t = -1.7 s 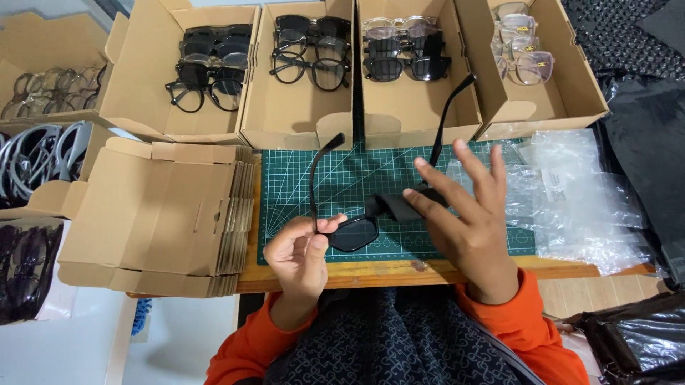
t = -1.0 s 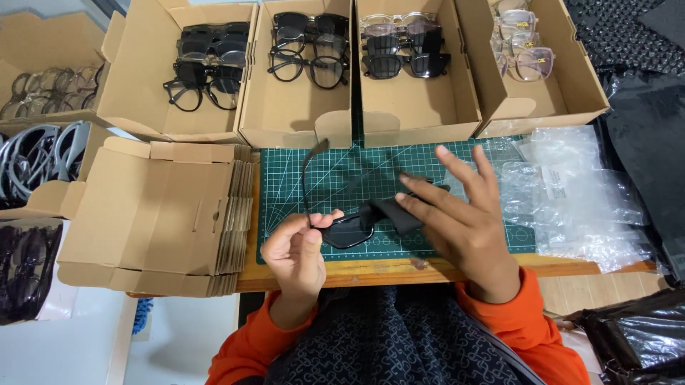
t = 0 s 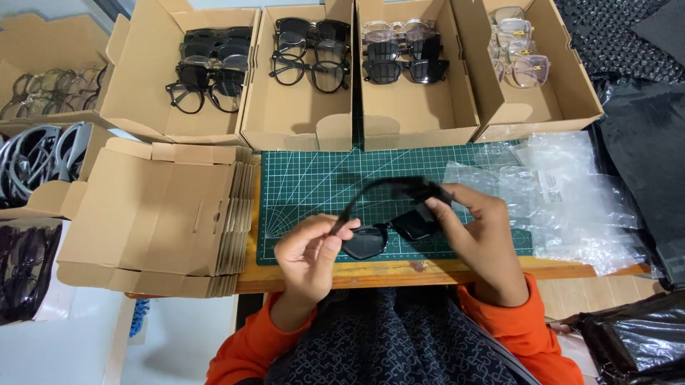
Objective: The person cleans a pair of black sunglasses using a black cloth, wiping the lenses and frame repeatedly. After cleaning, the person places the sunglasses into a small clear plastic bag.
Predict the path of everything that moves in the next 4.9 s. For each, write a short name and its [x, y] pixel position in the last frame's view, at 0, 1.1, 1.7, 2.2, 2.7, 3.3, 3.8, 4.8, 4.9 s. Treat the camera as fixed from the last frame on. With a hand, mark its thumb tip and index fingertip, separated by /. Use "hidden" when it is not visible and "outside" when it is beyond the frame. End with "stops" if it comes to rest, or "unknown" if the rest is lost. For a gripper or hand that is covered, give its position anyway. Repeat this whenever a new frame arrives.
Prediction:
black sunglasses: [387, 222] [379, 201] [383, 207] [354, 191] [375, 193] [386, 192] [403, 219] [392, 182] [390, 173]
black cleaning cloth: [420, 219] [527, 212] [447, 236] [378, 201] stops
left hand: [336, 234]/[345, 227] [351, 236]/[351, 227] [376, 250]/[373, 241] [318, 231]/[317, 217] [337, 230]/[332, 218] [357, 233]/[353, 222] [434, 284]/[412, 240] [344, 185]/[348, 175] [330, 180]/[331, 174]
right hand: [431, 200]/[423, 199] [533, 230]/[525, 204] [458, 240]/[430, 238] [402, 238]/[397, 202] [434, 257]/[412, 275] [452, 254]/[446, 263] [445, 261]/[471, 256] [459, 202]/[501, 188] [463, 194]/[502, 176]

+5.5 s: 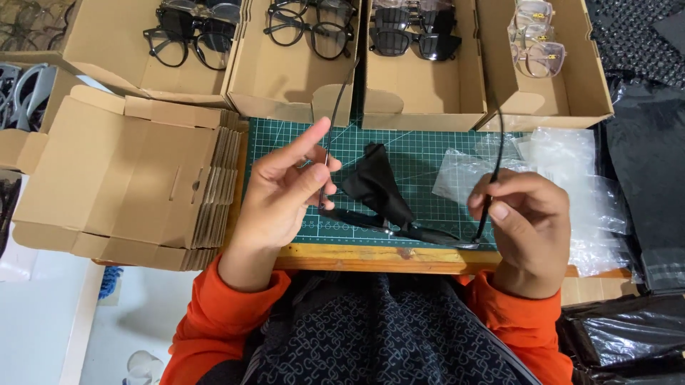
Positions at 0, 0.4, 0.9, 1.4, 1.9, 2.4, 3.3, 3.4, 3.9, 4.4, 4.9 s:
black sunglasses: [396, 230] [379, 194] [400, 204] [402, 173] [401, 189] [424, 192] [557, 182] [574, 185] [623, 215] [630, 219] [557, 191]
black cleaning cloth: [377, 186] [377, 186] [377, 186] [377, 186] [377, 186] [377, 186] [298, 167] [279, 164] [264, 172] stops
small clear plastic bag: [471, 180] [471, 180] [471, 180] [471, 180] [471, 180] [471, 180] [471, 180] [471, 180] [522, 184] [612, 190] [510, 204]
left hand: [323, 175]/[321, 127] [289, 149]/[300, 113] [319, 169]/[313, 124] [343, 181]/[333, 149] [350, 187]/[345, 150] [374, 200]/[392, 182] [306, 197]/[314, 175] [308, 220]/[312, 170] [499, 220]/[537, 205] [517, 182]/[537, 173] [472, 161]/[491, 163]
right hand: [494, 207]/[489, 192] [547, 209]/[466, 141] [500, 191]/[488, 150] [486, 174]/[516, 164] [410, 192]/[412, 179] [407, 193]/[413, 196] [571, 193]/[572, 173] [593, 197]/[594, 177] [652, 231]/[648, 213] [661, 236]/[656, 222] [588, 203]/[582, 184]

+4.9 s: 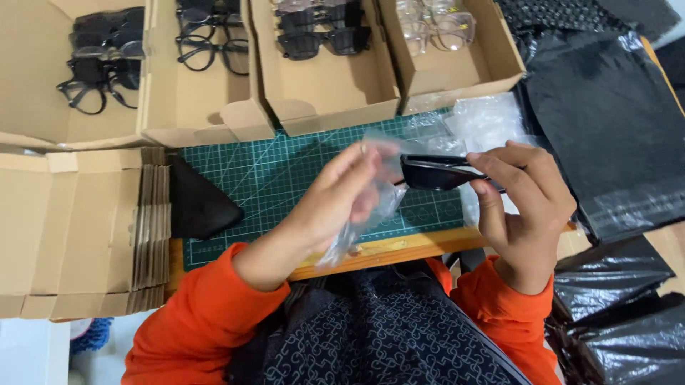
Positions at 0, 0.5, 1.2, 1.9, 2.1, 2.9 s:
black sunglasses: [452, 172] [427, 153] [395, 169] [402, 170] [386, 174] [374, 176]
small clear plastic bag: [362, 203] [331, 217] [316, 220] [311, 216] [308, 216] [319, 213]
left hand: [372, 155]/[400, 152] [350, 182]/[363, 169] [352, 191]/[353, 169] [345, 179]/[355, 172] [350, 188]/[363, 172] [354, 184]/[371, 184]
right hand: [478, 180]/[474, 161] [450, 159]/[449, 143] [411, 171]/[414, 161] [415, 169]/[416, 162] [400, 176]/[400, 169] [419, 153]/[418, 146]

